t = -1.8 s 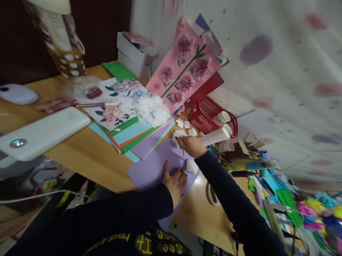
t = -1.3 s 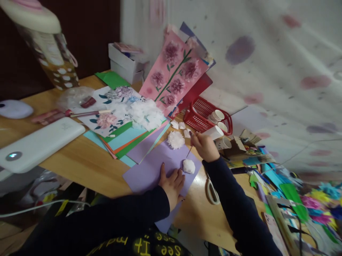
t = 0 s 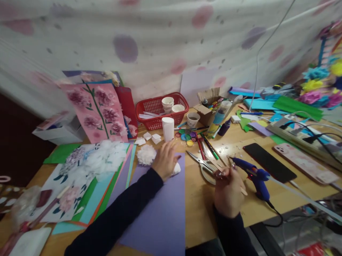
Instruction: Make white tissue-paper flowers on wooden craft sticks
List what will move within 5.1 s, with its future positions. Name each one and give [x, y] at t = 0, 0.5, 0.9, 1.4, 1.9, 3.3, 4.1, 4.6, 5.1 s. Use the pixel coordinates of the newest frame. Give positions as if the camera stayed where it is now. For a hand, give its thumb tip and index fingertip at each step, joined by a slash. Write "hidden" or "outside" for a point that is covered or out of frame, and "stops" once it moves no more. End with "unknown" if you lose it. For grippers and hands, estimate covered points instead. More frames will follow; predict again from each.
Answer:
wooden craft stick: [233, 179] [221, 177] [196, 176] [193, 177] [193, 176] [189, 193] [178, 190] [178, 187] [188, 185]
left hand: [177, 155]/[176, 145] [174, 151]/[178, 140] [173, 178]/[175, 158] [175, 182]/[175, 158] [175, 182]/[176, 160] [166, 177]/[172, 163] [164, 179]/[169, 164] [163, 178]/[172, 171] [162, 179]/[171, 172]
right hand: [232, 167]/[226, 178] [229, 172]/[222, 179] [203, 174]/[197, 179] [196, 168]/[194, 175] [197, 167]/[192, 174] [187, 193]/[183, 195] [178, 191]/[174, 192] [181, 191]/[177, 192] [191, 183]/[188, 187]

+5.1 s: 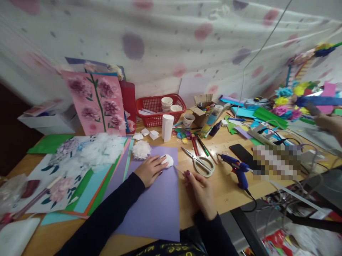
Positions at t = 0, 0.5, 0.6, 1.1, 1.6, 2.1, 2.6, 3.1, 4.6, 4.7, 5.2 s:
wooden craft stick: [184, 175] [201, 176] [203, 177] [204, 189] [229, 187] [224, 176] [222, 155] [217, 149] [213, 134] [214, 132] [205, 132]
left hand: [159, 171]/[168, 165] [164, 175]/[170, 165] [161, 171]/[167, 161] [183, 179]/[178, 185] [165, 188]/[164, 200] [188, 171]/[184, 149] [210, 191]/[217, 193] [175, 143]/[183, 143] [191, 129]/[195, 130] [195, 139]/[196, 134] [189, 137]/[192, 138]
right hand: [187, 172]/[184, 177] [210, 175]/[202, 176] [212, 175]/[202, 178] [217, 177]/[200, 185] [234, 173]/[227, 187] [238, 170]/[227, 174] [243, 163]/[224, 157] [234, 147]/[219, 152] [208, 144]/[208, 141] [211, 142]/[210, 139] [210, 141]/[206, 137]

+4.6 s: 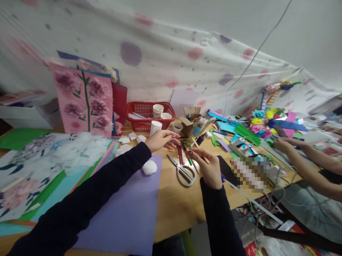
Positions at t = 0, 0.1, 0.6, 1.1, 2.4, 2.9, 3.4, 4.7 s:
wooden craft stick: [196, 144] [196, 142] [188, 141] hidden hidden [187, 163] [187, 167] hidden
left hand: [177, 137]/[180, 138] [179, 147]/[181, 142] [174, 145]/[176, 146] [165, 148]/[165, 149] [167, 164]/[169, 153] [167, 166]/[173, 166] [149, 150]/[175, 175] [135, 137]/[129, 152]
right hand: [190, 153]/[190, 150] [192, 151]/[192, 148] [191, 151]/[188, 146] [198, 154]/[186, 155] [163, 168]/[177, 171] [170, 167]/[176, 178] [167, 173]/[177, 184] [207, 163]/[202, 182]

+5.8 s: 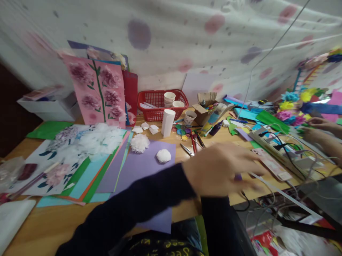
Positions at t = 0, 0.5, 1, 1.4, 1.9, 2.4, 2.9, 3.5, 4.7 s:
wooden craft stick: hidden [199, 164] [187, 183] [182, 183] [175, 183] [182, 186] [175, 188] [181, 190] [183, 186]
left hand: [257, 168]/[264, 170] [171, 161]/[178, 163] [161, 167]/[170, 161] [161, 165]/[167, 162] [152, 166]/[160, 164] [121, 152]/[126, 152] [151, 167]/[159, 165] [119, 154]/[127, 151] [149, 175]/[155, 180]
right hand: [225, 151]/[210, 160] [217, 161]/[204, 175] [184, 176]/[183, 172] [181, 174]/[180, 172] [175, 176]/[174, 174] [182, 180]/[181, 177] [174, 189]/[172, 183] [176, 185]/[175, 180] [160, 174]/[161, 193]

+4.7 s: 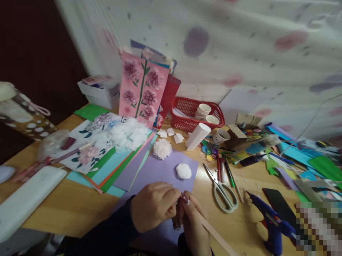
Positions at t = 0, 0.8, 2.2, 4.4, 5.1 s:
wooden craft stick: [211, 229] [223, 252] [227, 254] outside outside
left hand: [174, 196]/[178, 204] [180, 200]/[189, 203] [182, 213]/[191, 213] [91, 176]/[104, 177] [179, 218]/[185, 221]
right hand: [184, 199]/[179, 222] [204, 205]/[194, 230] [197, 209]/[193, 242] [189, 251]/[178, 237] [175, 253]/[173, 230]

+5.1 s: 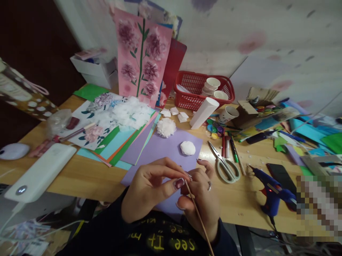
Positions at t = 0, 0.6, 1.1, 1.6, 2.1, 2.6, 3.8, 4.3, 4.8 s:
wooden craft stick: [199, 215] [196, 212] [191, 209] [220, 214] [219, 211] hidden [206, 207] [201, 204] [199, 203]
left hand: [185, 180]/[191, 182] [182, 177]/[187, 179] [181, 172]/[184, 175] [172, 165]/[175, 172] [188, 174]/[192, 171] [178, 166]/[186, 168] [168, 168]/[181, 173] [164, 164]/[174, 172] [164, 162]/[173, 170]
right hand: [181, 207]/[179, 192] [179, 189]/[179, 189] [183, 179]/[179, 184] [206, 177]/[193, 198] [203, 173]/[190, 194] unknown

